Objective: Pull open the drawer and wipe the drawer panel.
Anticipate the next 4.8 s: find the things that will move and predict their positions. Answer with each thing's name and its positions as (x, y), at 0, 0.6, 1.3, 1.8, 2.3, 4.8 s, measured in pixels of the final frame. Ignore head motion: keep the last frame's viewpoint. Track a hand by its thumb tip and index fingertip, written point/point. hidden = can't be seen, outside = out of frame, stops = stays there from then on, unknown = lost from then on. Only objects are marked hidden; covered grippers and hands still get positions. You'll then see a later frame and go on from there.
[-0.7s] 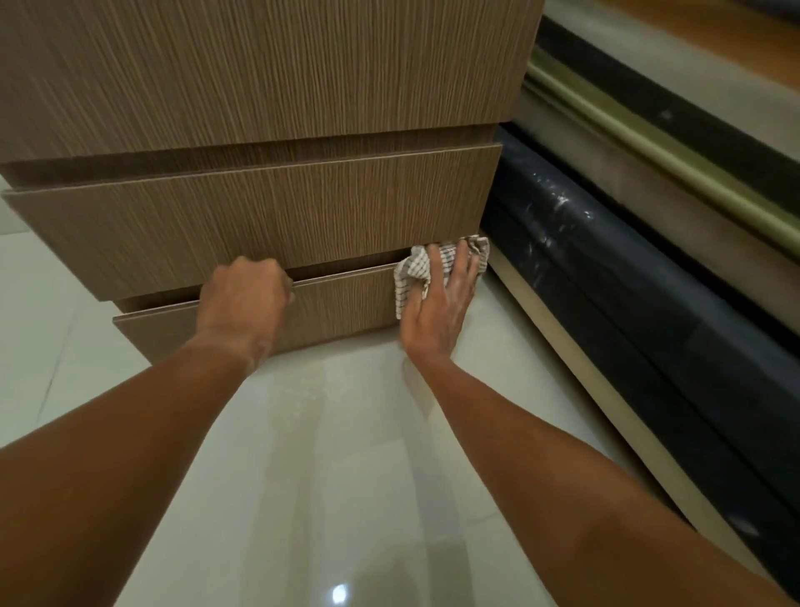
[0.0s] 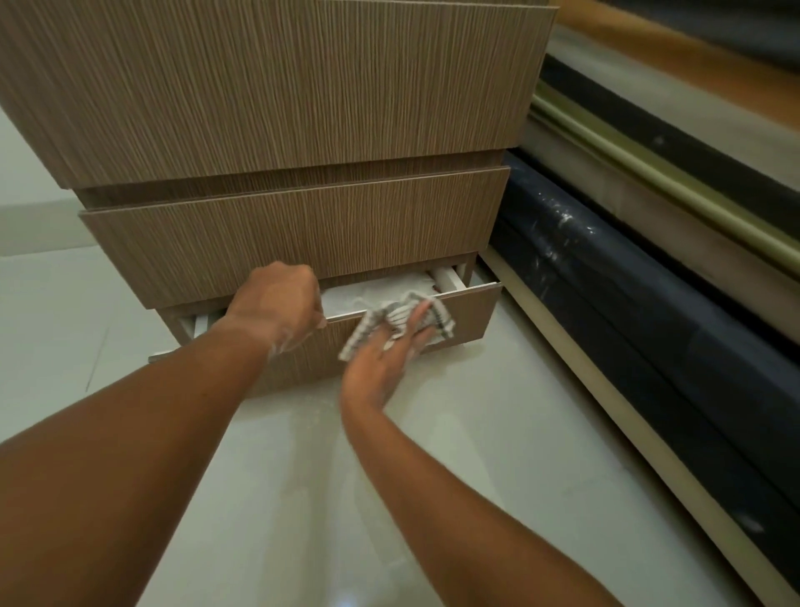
checkered cloth: (400, 322) (481, 314) (469, 323) (476, 312) (329, 354) (236, 371)
brown wood-grain drawer: (332, 347) (344, 345) (336, 345) (340, 343) (361, 328) (348, 331)
left hand: (327, 315)/(319, 312) (326, 315)/(318, 312) (320, 314)/(315, 314) (308, 312)/(309, 324) (269, 315)/(272, 310) (193, 324)/(204, 328)
right hand: (386, 314)/(429, 295) (482, 316)/(491, 317) (463, 323)/(465, 329) (460, 279)/(496, 303) (298, 337)/(344, 325) (250, 327)/(283, 349)

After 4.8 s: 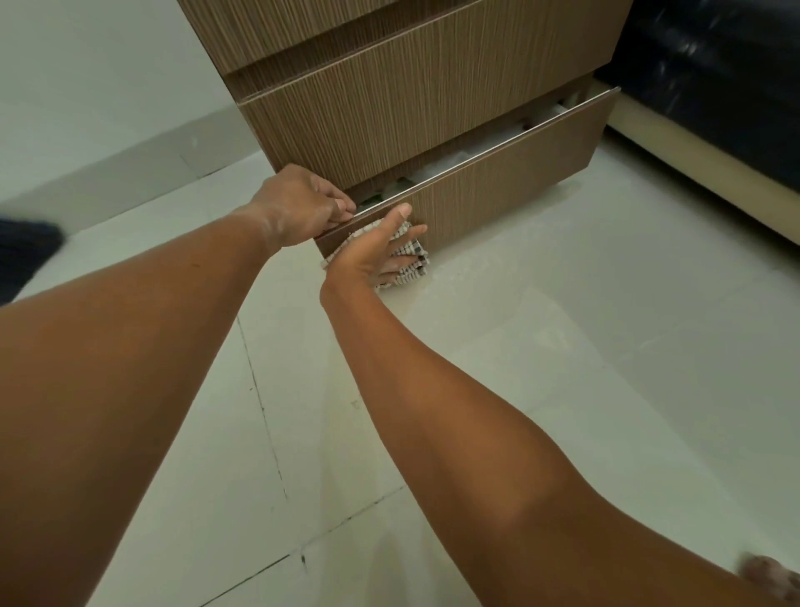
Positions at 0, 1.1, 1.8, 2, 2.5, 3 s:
checkered cloth: (390, 254) (480, 196) (539, 154) (519, 160) outside outside
brown wood-grain drawer: (475, 195) (450, 176) (440, 192) (454, 183) (458, 191) (458, 191)
left hand: (346, 213)/(359, 214) (417, 187)/(412, 173) (429, 185)/(419, 183) (462, 178)/(446, 182) outside outside
right hand: (400, 204)/(421, 227) (492, 177)/(499, 196) (535, 120)/(551, 122) (560, 132)/(545, 134) unknown

